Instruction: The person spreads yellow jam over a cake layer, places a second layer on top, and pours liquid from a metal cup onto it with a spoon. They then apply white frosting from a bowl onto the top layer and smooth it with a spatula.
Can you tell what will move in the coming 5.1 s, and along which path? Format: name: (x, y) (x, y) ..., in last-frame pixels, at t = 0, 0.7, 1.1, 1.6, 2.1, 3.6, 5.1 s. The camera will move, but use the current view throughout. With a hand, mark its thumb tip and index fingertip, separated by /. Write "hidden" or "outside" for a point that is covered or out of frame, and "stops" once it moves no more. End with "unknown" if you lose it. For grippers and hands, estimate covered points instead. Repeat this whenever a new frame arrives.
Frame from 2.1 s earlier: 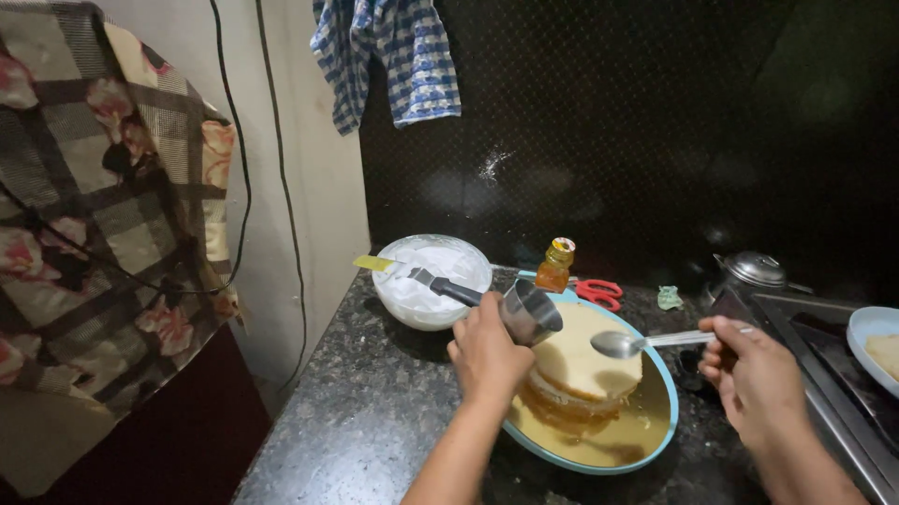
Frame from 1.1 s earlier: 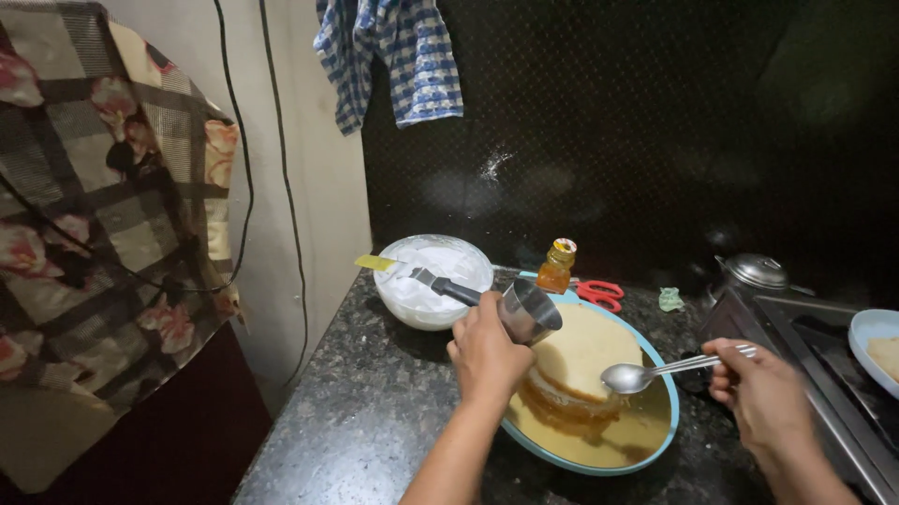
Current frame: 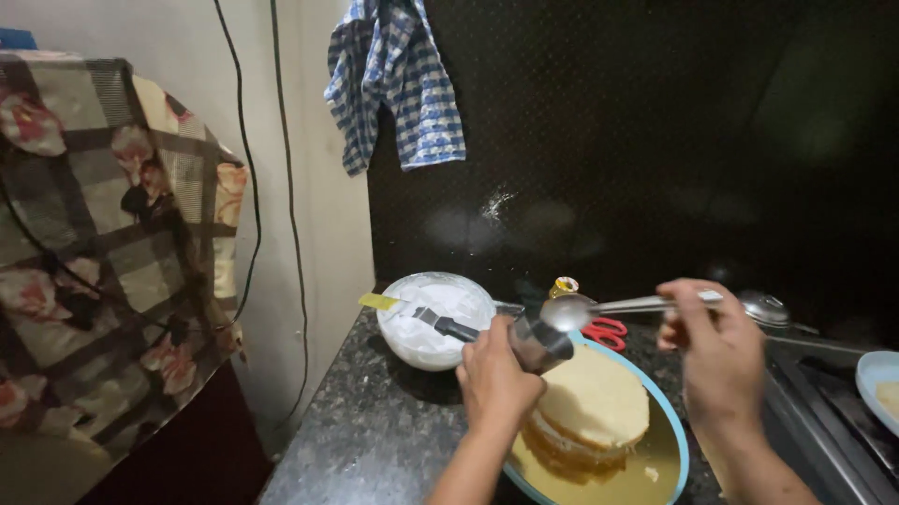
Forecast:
metal cup: (541, 341) (521, 317) (522, 319) (538, 312) (550, 319) (682, 320) (676, 339)
metal spoon: (618, 307) (644, 340) (633, 368) (674, 357) (689, 364) hidden hidden
left hand: (529, 379)/(509, 326) (525, 359)/(495, 305) (521, 358)/(491, 304) (541, 355)/(512, 302) (551, 362)/(521, 305) (636, 335)/(609, 291) (416, 287)/(400, 285)
right hand: (694, 286)/(675, 289) (716, 320)/(696, 324) (681, 352)/(666, 355) (721, 342)/(707, 344) (735, 342)/(724, 346) (660, 309)/(699, 272) (462, 331)/(464, 301)

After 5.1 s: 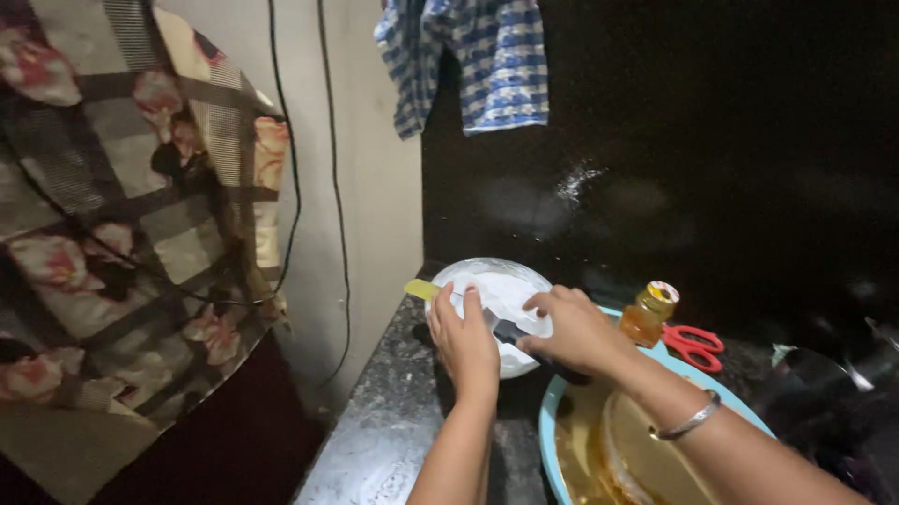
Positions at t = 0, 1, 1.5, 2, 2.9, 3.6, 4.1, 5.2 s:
black-handled icing spatula: (492, 324) (525, 331) (542, 314) (699, 350) (781, 470) (792, 471) (757, 464) (553, 337)
left hand: (474, 291)/(453, 284) (389, 293)/(407, 293) (368, 308)/(403, 302) (512, 336)/(522, 337) (548, 415)/(506, 421) (547, 413)/(509, 419) (526, 402)/(493, 415) (422, 268)/(464, 281)
right hand: (523, 345)/(527, 308) (543, 334)/(547, 331) (554, 321)/(551, 332) (732, 377)/(706, 351) outside/(757, 459) outside/(750, 452) (780, 486)/(737, 439) (571, 346)/(558, 335)

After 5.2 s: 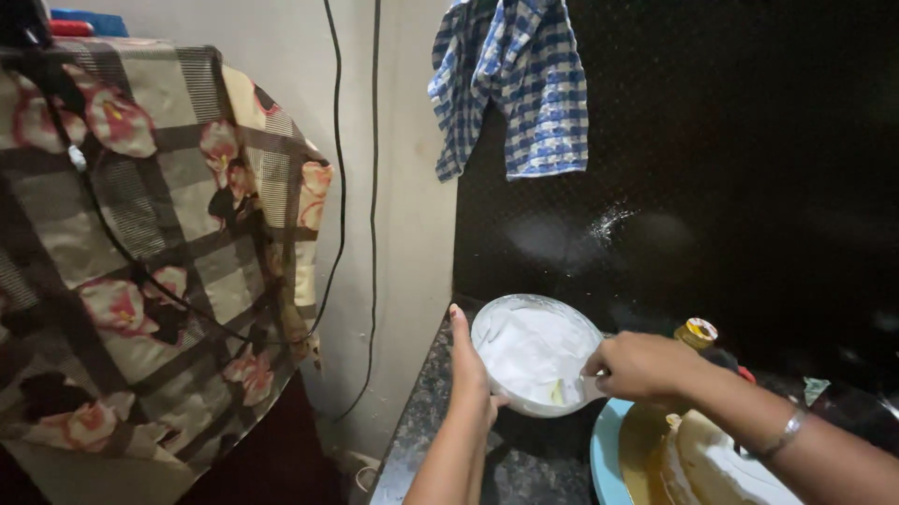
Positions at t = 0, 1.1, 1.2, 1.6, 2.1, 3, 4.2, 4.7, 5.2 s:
black-handled icing spatula: (590, 383) (823, 493) (833, 500) (781, 494) (795, 485) (790, 481) (798, 497) outside outside
layered sponge cake: (719, 463) (719, 463) (719, 463) (719, 463) (691, 477) (690, 481) (686, 486) stops
light blue cake turntable with gold board: (695, 470) (695, 470) (695, 470) (695, 470) outside outside outside outside outside
left hand: (454, 310)/(491, 321) (524, 425)/(542, 447) (524, 434)/(569, 462) (534, 437)/(554, 465) (541, 445)/(534, 465) (549, 458)/outside (561, 453)/(563, 486) (573, 471)/outside (564, 463)/(566, 493)
right hand: (605, 390)/(590, 377) outside outside outside/(781, 491) outside/(784, 482) outside/(778, 479) outside/(793, 500) outside outside

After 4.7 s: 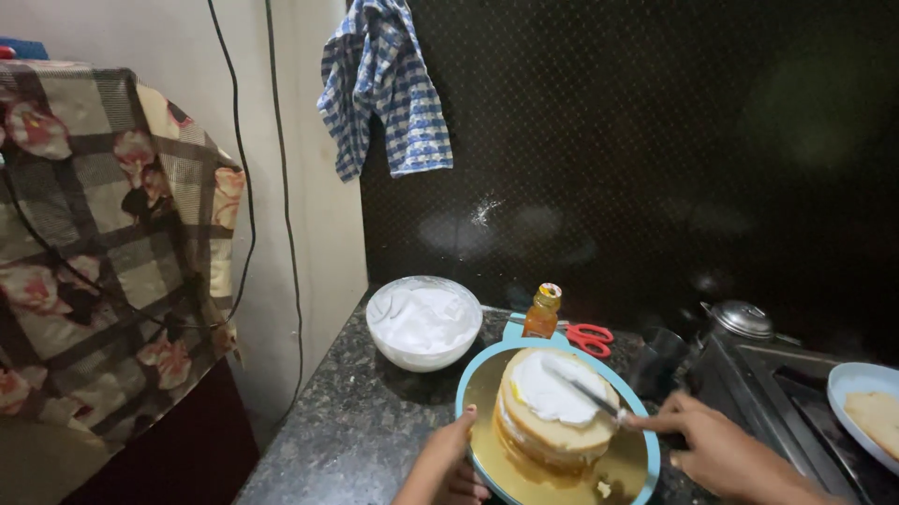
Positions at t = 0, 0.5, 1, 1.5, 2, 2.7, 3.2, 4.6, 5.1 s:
black-handled icing spatula: (615, 411) (612, 423) (609, 422) (582, 322) (459, 325) (597, 322) (690, 392) (601, 420) (621, 389)
layered sponge cake: (556, 410) (556, 412) (563, 403) (571, 397) (571, 397) (571, 397) (571, 397) (547, 399) (550, 398)
light blue cake turntable with gold board: (558, 431) (556, 431) (557, 422) (563, 413) (563, 413) (563, 413) (563, 413) (553, 423) (556, 423)
left hand: (472, 409)/(472, 445) (467, 406)/(473, 435) (472, 392)/(467, 433) (398, 330)/(404, 356) (361, 292)/(375, 315) (411, 370)/(447, 394) (446, 384)/(470, 410) (468, 411)/(467, 432) (478, 409)/(484, 441)
right hand: (685, 455)/(628, 416) (673, 470)/(626, 431) (674, 469)/(622, 432) (611, 339)/(596, 320) (477, 325)/(462, 328) (616, 344)/(604, 327) (771, 448)/(707, 414) (650, 477)/(606, 432) (662, 441)/(628, 398)

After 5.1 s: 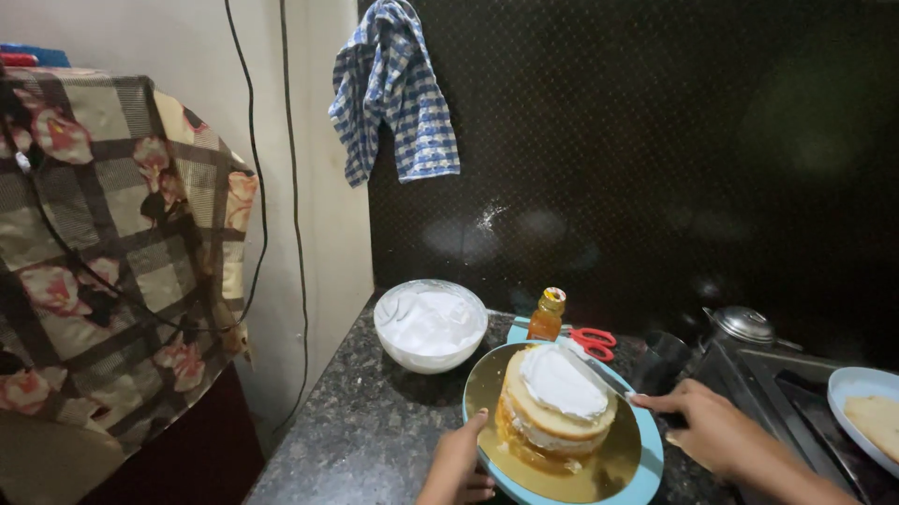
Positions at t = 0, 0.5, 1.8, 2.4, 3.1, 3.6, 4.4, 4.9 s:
black-handled icing spatula: (628, 394) (623, 403) (655, 419) (665, 420) (629, 432) (636, 438) (529, 330) (460, 332)
layered sponge cake: (556, 403) (559, 409) (568, 419) (574, 409) (567, 411) (573, 409) (562, 400) (562, 400)
left hand: (484, 414)/(490, 446) (490, 413)/(479, 434) (495, 444)/(492, 455) (501, 442)/(495, 461) (488, 433)/(477, 455) (493, 435)/(487, 447) (383, 329)/(404, 341) (368, 314)/(382, 330)
right hand: (670, 446)/(635, 403) (683, 437)/(624, 404) (733, 459)/(668, 424) (721, 484)/(676, 442) (712, 476)/(648, 444) (673, 476)/(670, 464) (540, 337)/(530, 327) (464, 336)/(458, 336)

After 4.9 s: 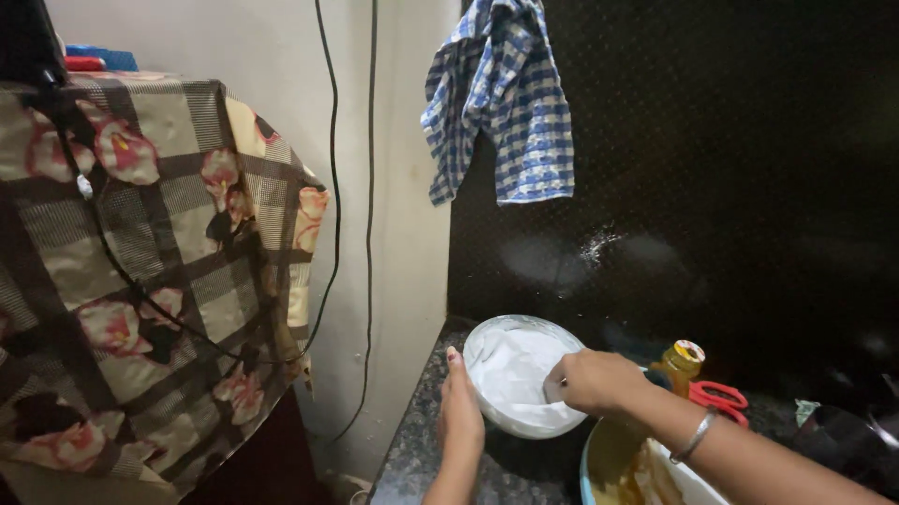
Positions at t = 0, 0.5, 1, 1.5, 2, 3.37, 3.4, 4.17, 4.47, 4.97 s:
black-handled icing spatula: (558, 384) (691, 379) outside outside outside outside outside outside outside outside
layered sponge cake: (674, 480) (674, 480) (674, 480) (669, 492) (671, 493) (684, 503) outside (682, 495) (694, 504) (699, 504)
light blue cake turntable with gold board: (667, 481) (667, 481) (667, 481) outside outside outside outside outside outside outside
left hand: (451, 355)/(459, 368) (459, 413)/(491, 443) (517, 448)/(518, 466) (540, 466)/(564, 492) (550, 469)/(565, 491) (577, 499)/outside (580, 502)/outside outside stops
right hand: (563, 391)/(552, 389) (710, 406)/(688, 382) outside outside outside outside outside outside outside outside

